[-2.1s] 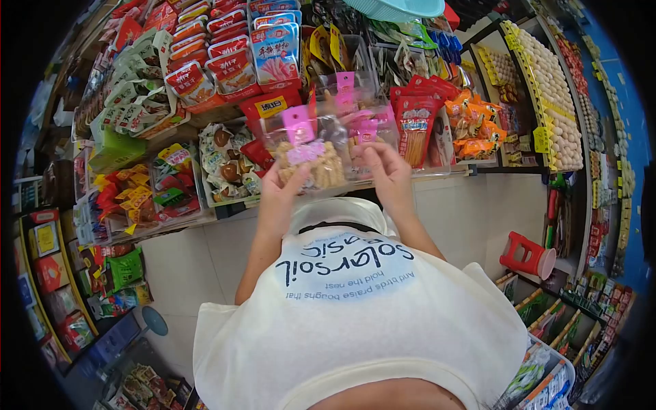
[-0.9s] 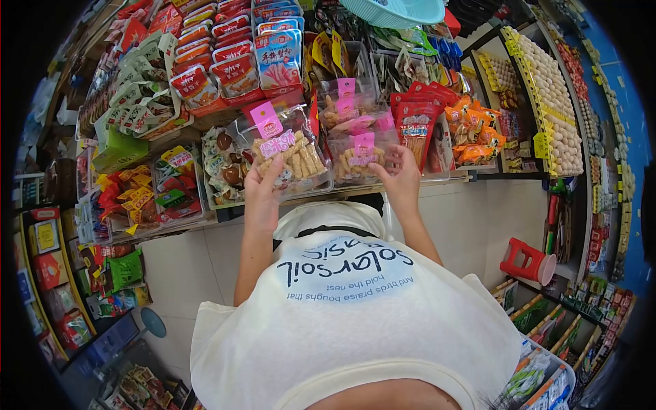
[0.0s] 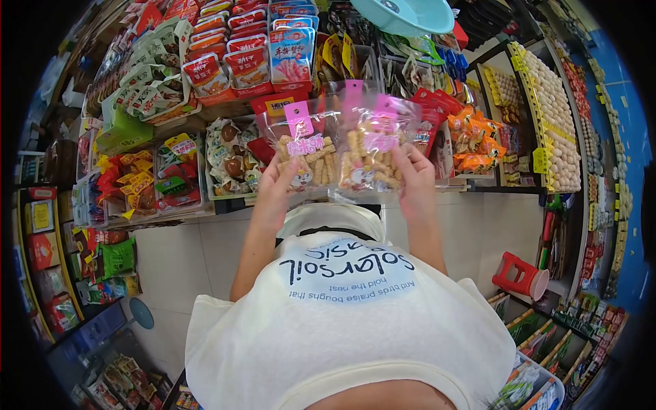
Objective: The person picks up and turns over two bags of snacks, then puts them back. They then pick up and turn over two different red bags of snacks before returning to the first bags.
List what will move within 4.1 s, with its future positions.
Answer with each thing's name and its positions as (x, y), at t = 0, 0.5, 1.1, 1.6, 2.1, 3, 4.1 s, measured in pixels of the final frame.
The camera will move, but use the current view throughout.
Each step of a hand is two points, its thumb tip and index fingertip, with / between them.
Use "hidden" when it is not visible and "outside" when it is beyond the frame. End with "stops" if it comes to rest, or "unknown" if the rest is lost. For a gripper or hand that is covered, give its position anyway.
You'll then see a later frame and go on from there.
clear snack bag with pink label: (376, 143) (364, 154) (363, 148) (361, 146) (368, 145) stops
left hand: (293, 159)/(296, 145) (285, 159)/(302, 147) (278, 164)/(297, 154) (274, 158)/(296, 148) (281, 152)/(301, 142) (280, 157)/(302, 148) (285, 151)/(306, 144)
right hand: (397, 150)/(390, 145) (381, 157)/(375, 153) (384, 153)/(376, 144) (380, 151)/(372, 141) (387, 150)/(380, 142) stops

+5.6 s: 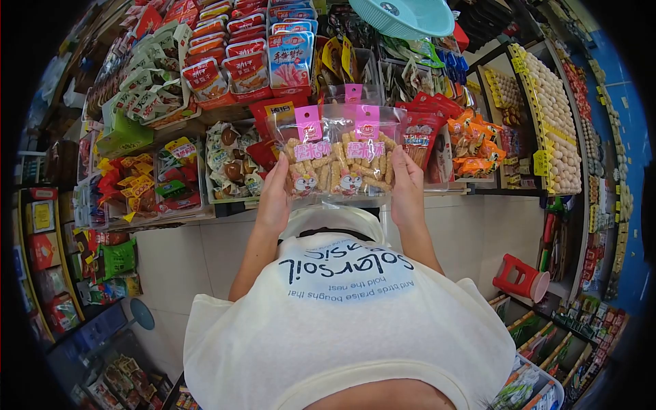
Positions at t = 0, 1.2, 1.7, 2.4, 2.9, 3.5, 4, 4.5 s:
clear snack bag with pink label: (309, 152) (310, 154) (315, 152) (296, 144) (282, 139) (284, 145) (329, 165) (364, 155)
clear snack bag with pink label: (365, 151) (365, 154) (369, 153) (403, 134) (367, 161) (363, 155) (370, 144) hidden
left hand: (280, 155)/(301, 147) (282, 158)/(304, 150) (286, 155)/(308, 147) (264, 147)/(285, 139) (249, 143)/(270, 135) (252, 153)/(270, 145) (299, 164)/(321, 157) (291, 162)/(307, 153)
right hand: (400, 147)/(378, 146) (401, 149)/(378, 151) (403, 152)/(383, 146) (412, 142)/(414, 132) (374, 163)/(382, 148) (377, 155)/(400, 130) (344, 176)/(348, 157) (381, 164)/(386, 156)

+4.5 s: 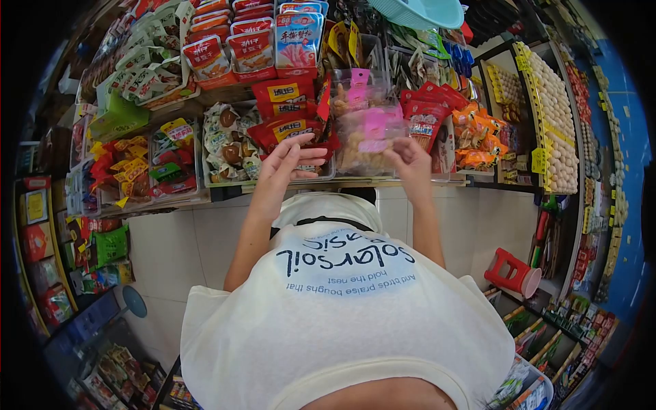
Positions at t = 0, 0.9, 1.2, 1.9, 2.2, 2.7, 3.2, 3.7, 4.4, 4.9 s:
left hand: (296, 145)/(312, 136) (347, 180)/(346, 165) (353, 178)/(369, 158) (359, 165)/(375, 150) (357, 172)/(376, 159) (359, 171)/(376, 151) (352, 157)/(365, 137) (355, 161)/(363, 142) stops
right hand: (386, 151)/(391, 143) (387, 158)/(394, 157) (384, 160)/(392, 158) (377, 161)/(391, 156) (379, 167)/(391, 161) (380, 163)/(402, 142) (370, 164)/(378, 133) (372, 166)/(371, 144) (413, 142)/(430, 135) (435, 151)/(444, 147)

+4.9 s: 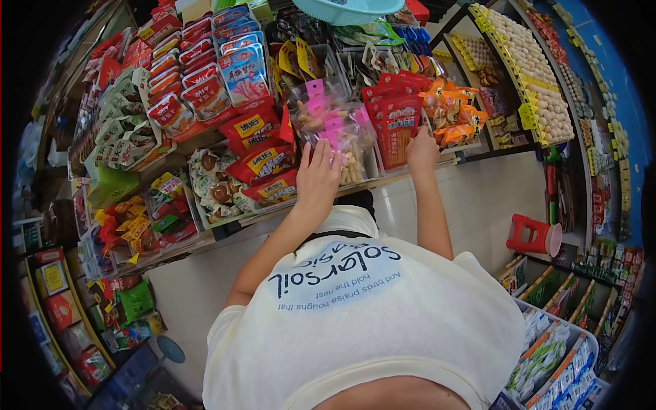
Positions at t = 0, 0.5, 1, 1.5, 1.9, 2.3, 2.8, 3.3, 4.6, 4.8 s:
red bag of snack sticks: hidden hidden hidden hidden hidden hidden hidden (414, 83) (415, 96) (397, 90)
red bag of snack sticks: (425, 128) (402, 131) (398, 129) (397, 124) (398, 124) (401, 124) (407, 124) (428, 146) stops
left hand: (331, 171)/(337, 152) (335, 170)/(335, 152) (335, 173)/(334, 153) (335, 187)/(337, 156) (329, 181)/(334, 155) (330, 172)/(337, 154) (348, 167)/(342, 151) (352, 156)/(342, 150) (403, 131)/(394, 118) (392, 123)/(381, 111)
right hand: (413, 139)/(421, 132) (416, 141)/(420, 140) (391, 144)/(398, 148) (391, 143)/(398, 148) (391, 141)/(397, 146) (393, 139)/(398, 144) (386, 143)/(390, 144) (427, 82)/(429, 77) (435, 66)/(426, 69) (412, 109)/(403, 99)

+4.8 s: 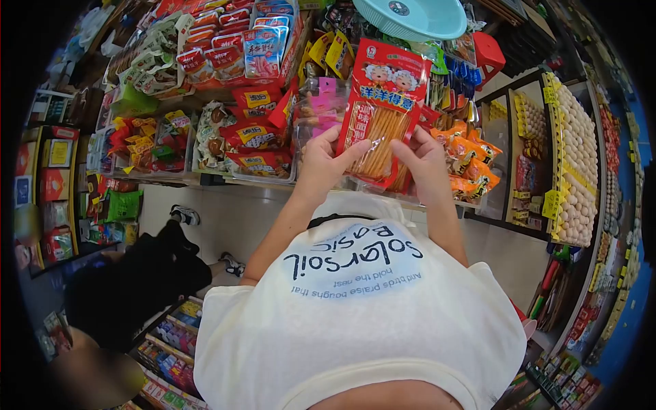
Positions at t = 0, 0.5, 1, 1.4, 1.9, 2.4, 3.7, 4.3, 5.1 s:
red bag of snack sticks: (382, 113) (390, 113) (398, 114) (402, 117) (395, 117) (405, 138) (389, 160) stops
red bag of snack sticks: hidden hidden hidden hidden hidden hidden (415, 116) (448, 112) (357, 122)
left hand: (367, 145)/(366, 129) (374, 160)/(369, 140) (375, 163)/(371, 144) (371, 160)/(370, 148) (365, 155)/(368, 147) (347, 151)/(351, 143) (351, 161)/(356, 155) (349, 152)/(352, 138) (347, 156)/(345, 143)
right hand: (396, 138)/(395, 126) (392, 140)/(395, 122) (399, 140)/(398, 124) (397, 145)/(397, 128) (394, 145)/(393, 132) (414, 155)/(420, 142) (433, 117)/(442, 109) (507, 122)/(504, 122) (366, 159)/(367, 146)

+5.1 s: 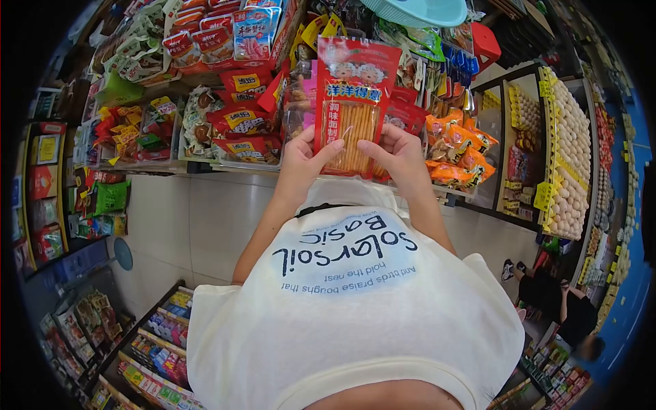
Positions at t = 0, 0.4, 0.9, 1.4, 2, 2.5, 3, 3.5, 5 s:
red bag of snack sticks: (353, 107) (358, 100) (359, 99) (359, 102) (362, 101) (414, 102) (388, 136) (387, 131) (366, 130)
left hand: (341, 142)/(338, 128) (347, 150)/(342, 129) (347, 150)/(342, 133) (340, 143)/(343, 133) (340, 141)/(345, 135) (337, 145)/(343, 135) (318, 153)/(326, 147) (319, 165)/(316, 162) (259, 147)/(261, 130)
right hand: (361, 145)/(362, 131) (365, 137)/(366, 123) (369, 133)/(367, 123) (377, 125)/(369, 122) (376, 126)/(371, 122) (417, 123)/(420, 116) (386, 156)/(401, 144) (389, 152)/(401, 157) (360, 113)/(373, 99)

